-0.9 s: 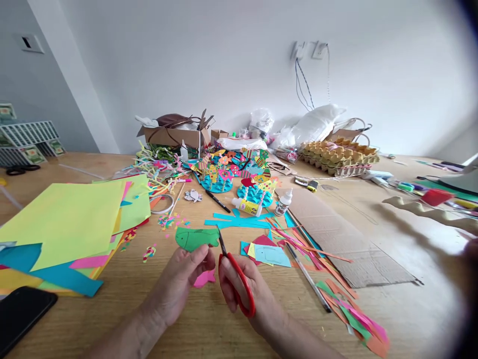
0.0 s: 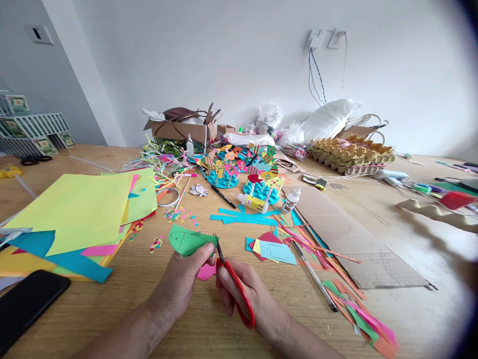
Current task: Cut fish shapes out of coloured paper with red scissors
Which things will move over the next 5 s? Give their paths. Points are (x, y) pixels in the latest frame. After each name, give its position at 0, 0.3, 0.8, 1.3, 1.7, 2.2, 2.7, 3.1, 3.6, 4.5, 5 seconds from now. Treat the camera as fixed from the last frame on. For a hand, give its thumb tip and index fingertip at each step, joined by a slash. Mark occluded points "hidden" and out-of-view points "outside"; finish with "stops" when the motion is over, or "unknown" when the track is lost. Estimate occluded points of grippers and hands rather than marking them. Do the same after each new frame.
green paper fish: (191, 241) (191, 241) (192, 242) (192, 240) (191, 237) (192, 235) (192, 234) (192, 232) (194, 230) stops
right hand: (218, 265)/(223, 292) (218, 265)/(224, 289) (219, 267)/(227, 290) (218, 266)/(225, 290) (217, 266)/(226, 291) (218, 268)/(225, 292) (217, 267)/(225, 290) (216, 268)/(229, 292) (211, 273)/(229, 290) (219, 267)/(227, 289) (217, 268)/(230, 291)

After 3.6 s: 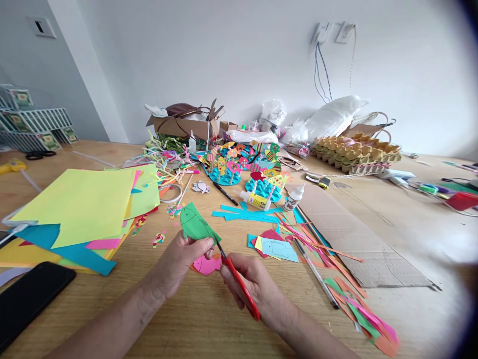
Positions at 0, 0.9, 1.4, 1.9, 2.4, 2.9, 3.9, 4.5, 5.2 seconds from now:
green paper fish: (197, 225) (200, 224) (200, 224) (200, 223) (204, 222) (205, 223) (208, 224) stops
right hand: (213, 268)/(231, 286) (222, 262)/(229, 284) (220, 263)/(232, 286) (213, 268)/(232, 284) (220, 265)/(230, 287) (215, 268)/(230, 286) stops

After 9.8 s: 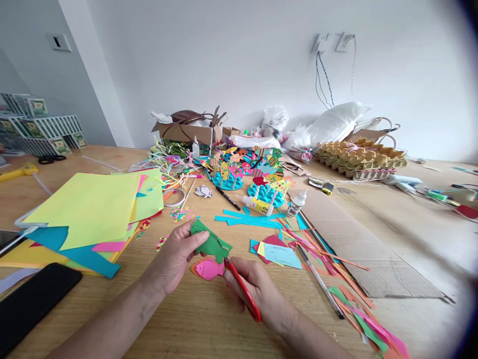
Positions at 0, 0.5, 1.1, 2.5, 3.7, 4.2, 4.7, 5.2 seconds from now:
green paper fish: (211, 241) (222, 249) (220, 255) (221, 256) stops
left hand: (213, 232)/(209, 237) (222, 245)/(215, 251) (222, 243)/(213, 261) (224, 244)/(218, 257) stops
right hand: (218, 272)/(232, 289) (226, 264)/(232, 289) (225, 266)/(228, 293) (222, 272)/(226, 296) (221, 278)/(225, 296) (224, 273)/(230, 299) (224, 270)/(225, 296) (223, 270)/(231, 297)

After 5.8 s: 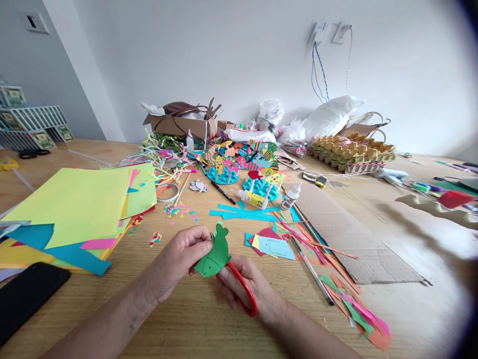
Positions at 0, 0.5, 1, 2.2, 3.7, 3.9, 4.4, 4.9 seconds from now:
red-handled scissors: (235, 279) (236, 279) (238, 277) (234, 273) (237, 276) (237, 277) (237, 276) (252, 311)
green paper fish: (214, 254) (212, 257) (209, 261) (213, 244) (207, 249) (207, 249) (211, 245) (225, 266)
left hand: (215, 242)/(209, 253) (214, 243)/(207, 254) (212, 250)/(206, 258) (215, 237)/(212, 243) (213, 242)/(209, 243) (212, 241)/(208, 242) (213, 239)/(210, 242) (229, 265)/(224, 272)
right hand: (216, 265)/(226, 291) (216, 268)/(226, 290) (215, 277)/(234, 289) (216, 260)/(225, 282) (212, 271)/(231, 287) (212, 271)/(229, 286) (213, 267)/(227, 284) (234, 292)/(239, 322)

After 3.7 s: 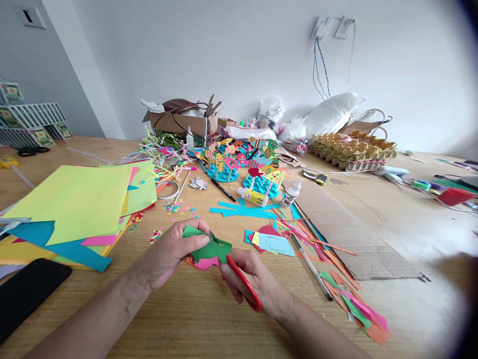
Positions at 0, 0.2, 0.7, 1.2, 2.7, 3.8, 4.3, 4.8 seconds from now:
red-handled scissors: (238, 272) (238, 272) (237, 272) (252, 306) (241, 264) (349, 286) (336, 286) (356, 287)
green paper fish: (208, 245) (208, 245) (211, 242) (225, 262) (192, 228) (207, 249) (205, 249) (208, 255)
left hand: (213, 238)/(209, 239) (213, 237)/(209, 238) (214, 236)/(211, 239) (229, 261)/(224, 267) (200, 231)/(193, 226) (217, 249)/(214, 250) (212, 249)/(211, 249) (217, 255)/(217, 253)
right hand: (213, 267)/(231, 283) (213, 267)/(229, 282) (213, 263)/(227, 280) (234, 288)/(239, 317) (245, 267)/(243, 264) (349, 293)/(351, 297) (337, 285)/(338, 289) (357, 291)/(358, 296)

